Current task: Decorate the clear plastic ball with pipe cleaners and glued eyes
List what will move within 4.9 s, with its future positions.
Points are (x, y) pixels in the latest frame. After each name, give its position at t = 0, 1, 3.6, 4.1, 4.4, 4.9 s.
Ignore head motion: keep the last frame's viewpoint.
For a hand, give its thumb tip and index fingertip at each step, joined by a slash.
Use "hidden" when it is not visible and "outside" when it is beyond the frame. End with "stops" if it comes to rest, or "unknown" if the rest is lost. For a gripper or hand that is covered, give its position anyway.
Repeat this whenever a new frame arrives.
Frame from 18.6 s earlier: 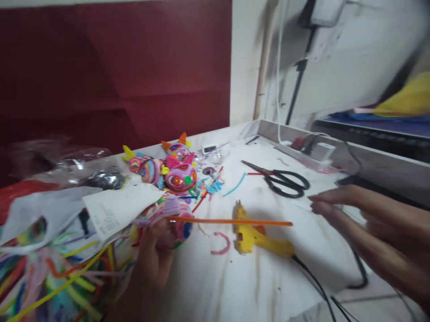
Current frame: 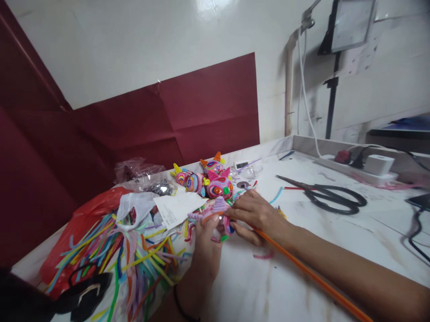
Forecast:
clear plastic ball decorated with pipe cleaners: (218, 221) (218, 222) (237, 244) stops
long orange pipe cleaner: (286, 253) (282, 251) (285, 312) (285, 306) (287, 303) (290, 308)
left hand: (218, 217)/(212, 208) (221, 217)/(208, 207) (230, 244)/(226, 237) (216, 226)/(222, 226) (225, 226)/(226, 229) (245, 238)/(235, 220)
right hand: (231, 223)/(226, 220) (235, 221)/(231, 231) (256, 251)/(252, 254) (256, 251)/(250, 248) stops

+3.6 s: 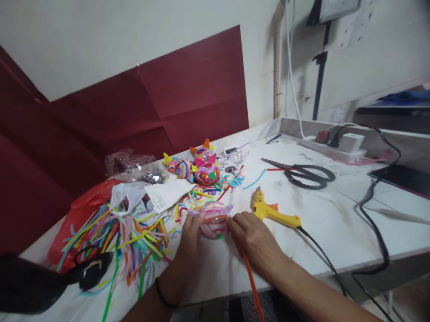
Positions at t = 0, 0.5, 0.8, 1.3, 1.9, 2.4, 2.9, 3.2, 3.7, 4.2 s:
long orange pipe cleaner: (248, 267) (250, 263) (251, 261) (253, 264) (252, 264) (257, 266) (258, 270) (255, 270) (252, 272) (251, 272)
left hand: (208, 221)/(205, 216) (195, 207)/(203, 207) (204, 207)/(206, 210) (222, 215)/(217, 201) (222, 215)/(215, 202) (220, 215)/(215, 206) stops
right hand: (230, 225)/(228, 228) (231, 225)/(226, 223) (233, 226)/(225, 223) (233, 225)/(226, 222) (232, 225)/(226, 221) (235, 226)/(227, 219) (242, 226)/(232, 226) (240, 224)/(234, 230) stops

